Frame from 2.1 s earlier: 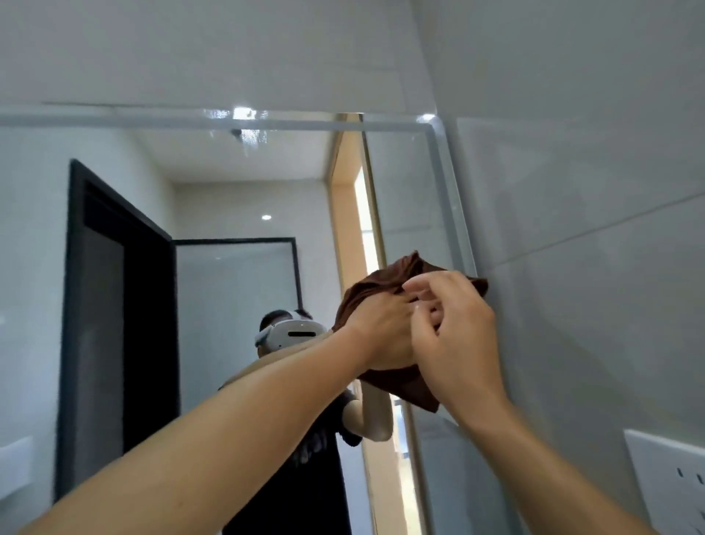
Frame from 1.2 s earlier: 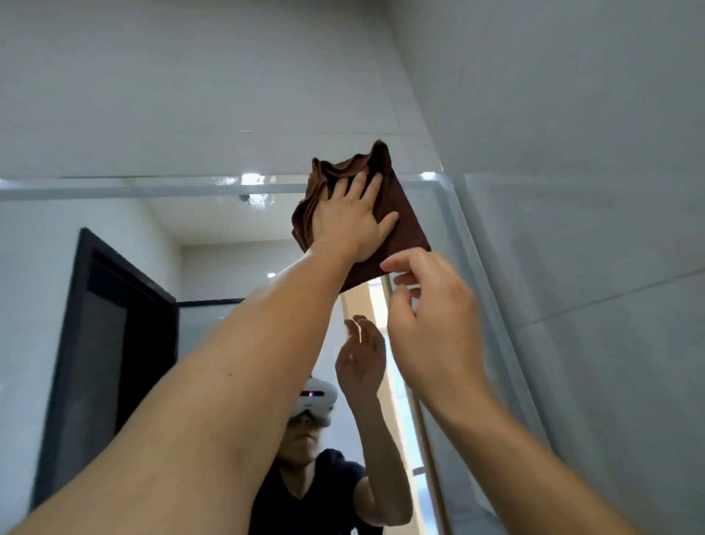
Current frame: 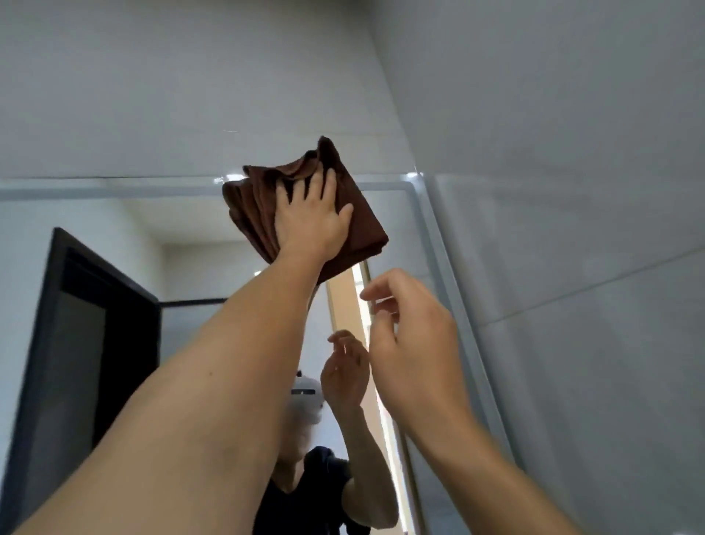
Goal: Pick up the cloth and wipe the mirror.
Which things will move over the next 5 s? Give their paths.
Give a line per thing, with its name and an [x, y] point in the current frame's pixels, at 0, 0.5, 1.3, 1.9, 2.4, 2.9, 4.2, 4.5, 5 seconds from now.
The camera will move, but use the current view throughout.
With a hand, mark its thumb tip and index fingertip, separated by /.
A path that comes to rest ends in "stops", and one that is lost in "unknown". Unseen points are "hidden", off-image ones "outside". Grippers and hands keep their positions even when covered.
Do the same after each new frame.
brown cloth: [306, 213] [369, 239] outside outside [244, 273] [233, 278] [456, 396] [356, 422] outside
left hand: [348, 204]/[327, 172] [408, 244]/[401, 206] outside outside [280, 267]/[275, 222] [46, 280]/[84, 252] [220, 362]/[224, 325] [83, 425]/[94, 380] outside
right hand: [381, 308]/[358, 296] [394, 312]/[370, 313] outside [94, 275]/[81, 240] [275, 269]/[266, 241] [169, 264]/[203, 238] [422, 372]/[449, 347] [310, 399]/[344, 361] outside

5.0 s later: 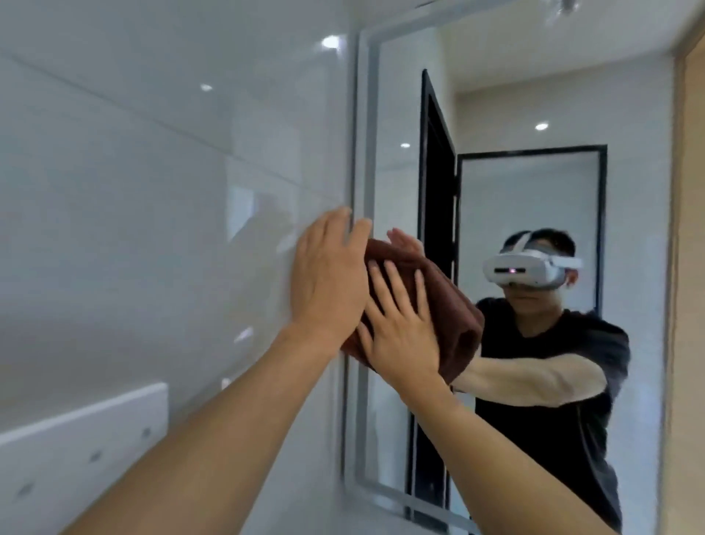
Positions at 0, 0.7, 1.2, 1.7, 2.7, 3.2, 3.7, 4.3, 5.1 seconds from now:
brown cloth: [413, 309] outside outside [500, 412] outside outside outside [465, 308] [471, 325]
left hand: [350, 253]/[357, 222] outside outside [407, 334]/[427, 290] [620, 412]/[637, 368] outside outside [408, 257]/[409, 219] [425, 240]/[436, 239]
right hand: [363, 318]/[366, 273] outside outside [448, 420]/[446, 373] outside/[624, 534] outside outside [424, 323]/[421, 275] [461, 325]/[423, 277]

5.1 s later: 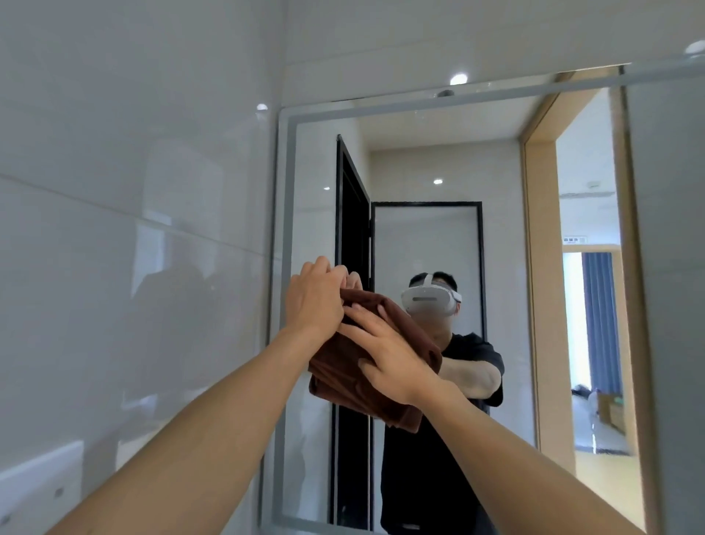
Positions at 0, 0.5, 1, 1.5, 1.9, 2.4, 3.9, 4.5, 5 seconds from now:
brown cloth: [372, 359] [380, 366] [385, 378] [432, 435] outside outside outside outside outside
left hand: [335, 289]/[343, 289] [364, 281]/[370, 276] [355, 290]/[360, 279] [357, 326]/[353, 319] [513, 523]/[477, 530] outside outside outside outside
right hand: [365, 359]/[334, 320] [417, 345]/[433, 287] [457, 428]/[432, 376] [475, 358]/[452, 360] [537, 524]/outside outside outside outside outside

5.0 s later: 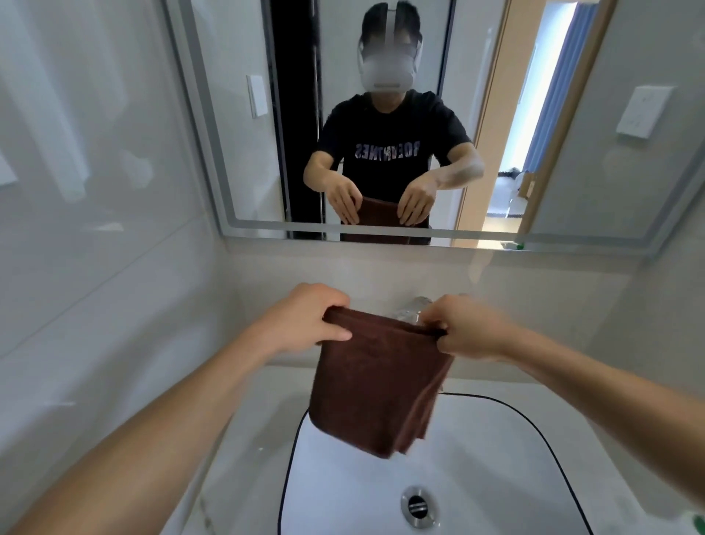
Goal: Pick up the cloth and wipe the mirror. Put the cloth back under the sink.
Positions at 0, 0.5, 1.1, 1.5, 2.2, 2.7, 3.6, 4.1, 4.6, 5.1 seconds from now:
brown cloth: [377, 378] [354, 364] [322, 478] outside outside [294, 489] stops
white spray bottle with green trigger: hidden outside outside outside outside outside outside [687, 453] [567, 198] [452, 131]
left hand: [348, 334]/[335, 328] [322, 320]/[325, 321] [279, 429]/[277, 436] [265, 493]/[257, 500] [297, 441]/[294, 440] [525, 447]/[533, 455] [616, 512]/[625, 516] [597, 430]/[623, 438] [494, 212]/[518, 214] outside
right hand: [443, 338]/[426, 338] [426, 323]/[409, 330] [375, 442]/[382, 440] [356, 478]/[353, 465] [346, 463]/[341, 444] [556, 472]/[541, 453] [654, 519]/outside [659, 428]/[694, 431] [569, 165]/[574, 160] [442, 71]/[440, 66]

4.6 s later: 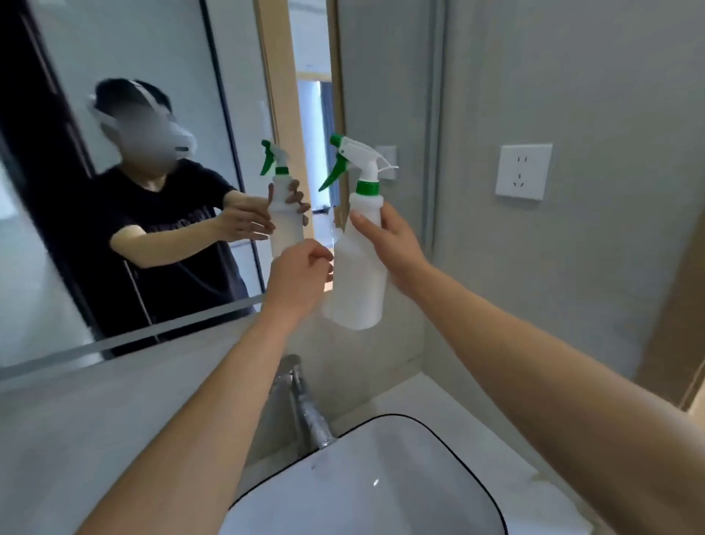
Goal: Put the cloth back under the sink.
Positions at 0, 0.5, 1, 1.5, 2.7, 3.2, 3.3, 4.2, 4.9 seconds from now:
white spray bottle with green trigger: [359, 248] [254, 224] [240, 231] [216, 242] [293, 276] [559, 387] [618, 430] outside outside
left hand: [315, 266]/[333, 262] [123, 48]/[141, 108] [117, 61]/[127, 75] [87, 52]/[98, 79] [333, 333]/[264, 274] [568, 459]/[515, 378] [631, 509]/[573, 406] outside outside
right hand: [353, 219]/[355, 213] [225, 170]/[222, 162] [204, 177]/[191, 167] [179, 186]/[166, 174] [268, 227]/[286, 209] [584, 360]/[527, 358] [651, 402]/[582, 391] outside outside

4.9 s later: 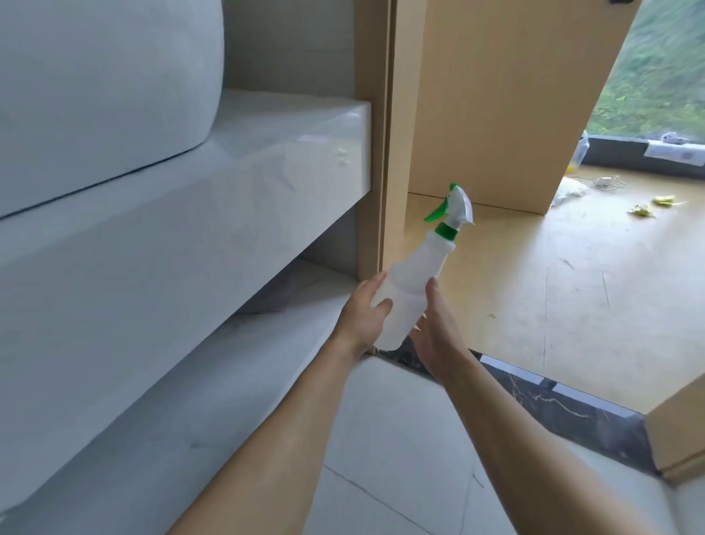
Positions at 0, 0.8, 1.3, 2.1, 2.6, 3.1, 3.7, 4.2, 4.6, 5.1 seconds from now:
white spray bottle with green trigger: [416, 278] [285, 304] [233, 328] [235, 330] [235, 330] [235, 330] hidden hidden hidden hidden
left hand: [388, 297]/[391, 269] [261, 333]/[258, 304] [229, 351]/[211, 326] [163, 369]/[209, 348] [178, 386]/[218, 375] [264, 345]/[290, 334] [363, 54]/[398, 59] unknown
right hand: [430, 276]/[410, 273] [296, 308]/[279, 310] [250, 312]/[238, 310] [300, 309]/[266, 320] [311, 305]/[272, 323] [371, 292]/[327, 304] [485, 53]/[443, 67] unknown

